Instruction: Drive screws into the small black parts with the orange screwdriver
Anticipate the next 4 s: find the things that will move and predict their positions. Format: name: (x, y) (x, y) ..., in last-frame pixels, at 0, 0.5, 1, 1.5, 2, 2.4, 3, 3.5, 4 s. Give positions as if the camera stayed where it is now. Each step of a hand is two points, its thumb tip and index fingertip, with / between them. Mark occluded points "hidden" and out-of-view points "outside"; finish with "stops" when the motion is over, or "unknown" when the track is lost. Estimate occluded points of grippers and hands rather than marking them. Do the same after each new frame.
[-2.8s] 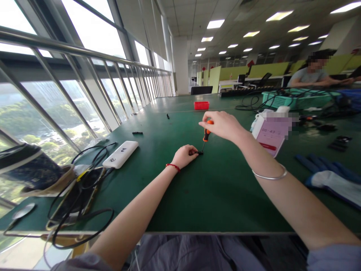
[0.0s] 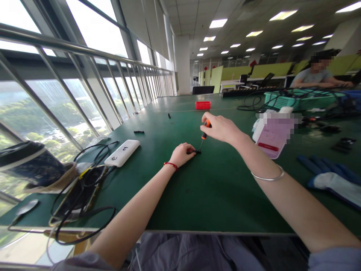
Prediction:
orange and black screwdriver: (205, 133) (205, 134) (203, 132) (201, 134) (201, 134) (199, 131) stops
right hand: (202, 127)/(203, 124) (200, 128)/(203, 126) (199, 124)/(202, 126) (197, 127)/(200, 129) (197, 127)/(201, 129) (196, 124)/(198, 122) (194, 125)/(196, 126) stops

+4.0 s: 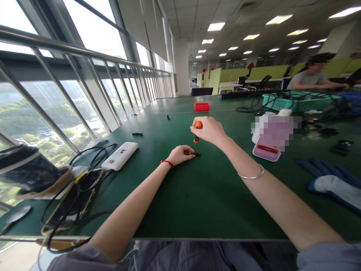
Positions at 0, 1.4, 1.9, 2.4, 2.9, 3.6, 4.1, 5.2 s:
orange and black screwdriver: (197, 135) (198, 135) (203, 131) (203, 145) (203, 146) (201, 148) (202, 148) (212, 142)
left hand: (195, 157)/(194, 155) (195, 157)/(194, 155) (194, 155)/(193, 153) (194, 149)/(194, 148) (196, 152)/(197, 150) (198, 154)/(196, 154) (196, 153)/(199, 152) (193, 156)/(193, 156)
right hand: (192, 129)/(195, 130) (192, 130)/(195, 128) (197, 127)/(198, 133) (197, 150)/(199, 148) (198, 153)/(200, 151) (198, 155)/(198, 153) (198, 155)/(199, 153) (210, 139)/(211, 140)

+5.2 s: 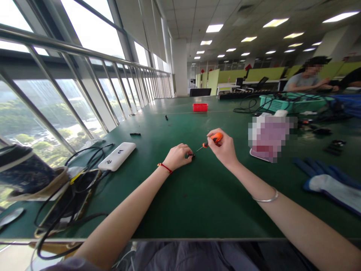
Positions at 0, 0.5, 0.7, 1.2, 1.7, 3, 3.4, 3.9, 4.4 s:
orange and black screwdriver: (210, 142) (209, 143) (210, 143) (210, 144) (212, 147) (211, 148) (211, 149) (206, 149) (206, 151)
small black plastic part: (191, 156) (191, 156) (190, 156) (191, 155) (191, 155) (190, 155) (190, 155) (194, 150) (193, 153)
right hand: (208, 139)/(208, 141) (208, 140)/(211, 143) (208, 140)/(211, 143) (206, 139)/(210, 144) (205, 142)/(209, 138) (203, 145)/(205, 138) (205, 143)/(205, 145) (200, 152)/(198, 149) (200, 154)/(200, 152)

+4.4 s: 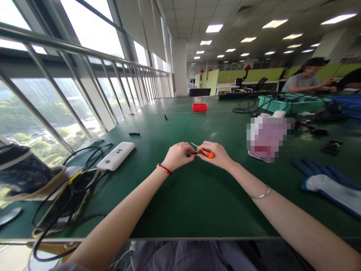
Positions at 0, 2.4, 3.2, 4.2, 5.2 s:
orange and black screwdriver: (204, 151) (212, 145) (217, 141) (211, 142) (213, 144)
small black plastic part: (192, 153) (141, 151) (191, 157) stops
left hand: (193, 155)/(193, 155) (144, 149)/(140, 150) (193, 159)/(193, 158) stops
right hand: (199, 154)/(198, 152) (206, 145)/(206, 147) (215, 133)/(218, 141) (209, 140)/(213, 135) (207, 137)/(211, 142)

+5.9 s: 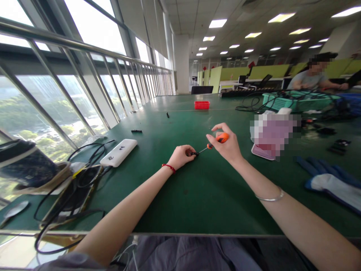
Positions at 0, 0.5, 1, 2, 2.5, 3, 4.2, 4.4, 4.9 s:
orange and black screwdriver: (215, 142) (215, 142) (213, 140) (213, 145) (213, 144) (210, 142) (208, 141) (211, 146) (207, 145)
right hand: (208, 138)/(212, 134) (210, 136)/(212, 137) (209, 139)/(210, 133) (209, 139)/(213, 147) (207, 140)/(210, 143) (206, 140)/(209, 133) (205, 142)/(208, 130) (204, 141)/(207, 135) (203, 143)/(205, 133)

